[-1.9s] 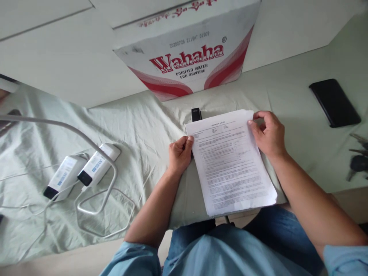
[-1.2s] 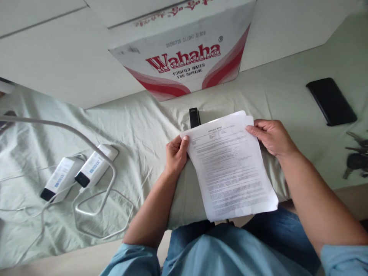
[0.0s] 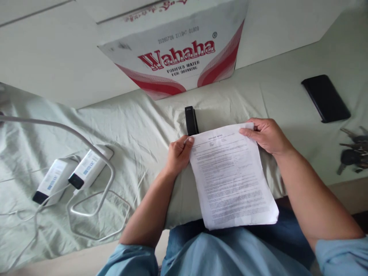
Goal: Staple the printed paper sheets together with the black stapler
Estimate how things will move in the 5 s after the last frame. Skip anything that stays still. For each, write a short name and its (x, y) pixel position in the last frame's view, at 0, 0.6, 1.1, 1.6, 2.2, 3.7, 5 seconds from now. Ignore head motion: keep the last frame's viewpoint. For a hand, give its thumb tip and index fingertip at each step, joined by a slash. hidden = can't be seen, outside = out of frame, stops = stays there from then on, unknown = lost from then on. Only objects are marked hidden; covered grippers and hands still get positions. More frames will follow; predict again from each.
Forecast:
stack of printed paper sheets: (233, 177) (231, 178) (228, 180) (231, 179) (236, 170) (231, 157) (231, 153)
black stapler: (191, 120) (191, 120) (189, 119) (193, 120) (188, 113) stops
left hand: (197, 136)/(191, 149) (194, 137)/(191, 144) (187, 139)/(182, 132) (189, 139)/(191, 137) (187, 136)/(191, 127) (190, 131)/(181, 139) (188, 131)/(186, 145)
right hand: (236, 131)/(244, 135) (240, 127)/(242, 132) (238, 130)/(238, 134) (239, 128)/(240, 132) (244, 116)/(245, 117) (242, 124)/(244, 114) (250, 116)/(253, 115)

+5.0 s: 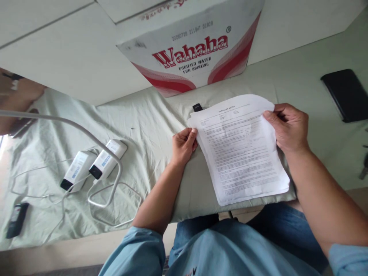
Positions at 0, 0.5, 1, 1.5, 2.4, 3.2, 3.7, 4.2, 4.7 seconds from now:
stack of printed paper sheets: (240, 151) (240, 151) (239, 151) (239, 151) (239, 153) (236, 150) (236, 152) (250, 169) (250, 164)
left hand: (197, 127)/(195, 142) (198, 128)/(195, 141) (198, 127)/(196, 140) (196, 127)/(195, 140) (197, 128)/(194, 142) (197, 125)/(194, 141) (199, 127)/(194, 143) (204, 143)/(198, 155) (202, 136)/(201, 144)
right hand: (261, 113)/(264, 112) (266, 111)/(269, 112) (257, 116)/(264, 104) (264, 115)/(265, 117) (262, 117)/(264, 119) (253, 116)/(254, 113) (256, 116)/(261, 127) (251, 125)/(263, 135) (255, 122)/(269, 131)

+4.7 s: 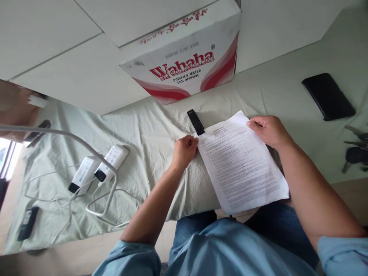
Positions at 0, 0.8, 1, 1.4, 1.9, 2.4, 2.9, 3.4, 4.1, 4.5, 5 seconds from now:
stack of printed paper sheets: (241, 163) (241, 161) (242, 162) (241, 169) (227, 155) stops
left hand: (197, 139)/(196, 147) (198, 136)/(202, 126) (199, 137)/(203, 126) (188, 132)/(186, 121) (197, 136)/(193, 139) (186, 131)/(187, 144) (188, 131)/(188, 144) (189, 131)/(186, 145) (191, 131)/(191, 146) stops
right hand: (244, 124)/(257, 132) (246, 122)/(256, 130) (245, 122)/(255, 131) (244, 136)/(246, 138) (239, 127)/(244, 125) (247, 121)/(250, 122) (242, 121)/(249, 124) (244, 120)/(248, 119) stops

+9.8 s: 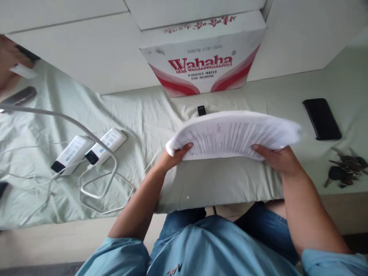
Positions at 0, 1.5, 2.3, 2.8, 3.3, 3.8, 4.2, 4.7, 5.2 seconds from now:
stack of printed paper sheets: (233, 138) (242, 170) (234, 166) (236, 167) (234, 164) (232, 161) (231, 154) stops
left hand: (193, 144)/(191, 145) (200, 134)/(203, 132) (198, 132)/(202, 131) (192, 129)/(202, 122) (196, 128)/(203, 123) (206, 135)/(199, 142) (198, 126)/(194, 135) stops
right hand: (252, 150)/(249, 141) (246, 131)/(254, 139) (246, 132)/(253, 140) (250, 130)/(252, 135) unknown

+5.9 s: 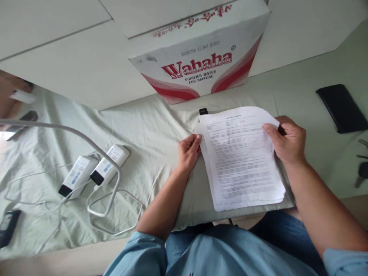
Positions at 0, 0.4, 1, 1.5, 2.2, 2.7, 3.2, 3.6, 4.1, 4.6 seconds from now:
stack of printed paper sheets: (242, 160) (238, 162) (237, 163) (237, 161) (236, 161) (246, 171) (248, 174) (248, 173) stops
left hand: (201, 134)/(198, 148) (199, 134)/(198, 147) (201, 134)/(199, 146) (201, 133)/(197, 147) (200, 134)/(196, 147) (201, 133)/(199, 145) (202, 138)/(198, 136) (199, 139)/(197, 135) (201, 140)/(203, 139) (197, 136)/(202, 128)
right hand: (263, 125)/(264, 126) (263, 126)/(265, 127) (258, 127)/(260, 126) (255, 122)/(257, 124) (252, 123)/(256, 111) (249, 131)/(255, 137) (247, 134)/(256, 140) (247, 132)/(257, 138) (249, 127)/(263, 137) (254, 126)/(263, 134)

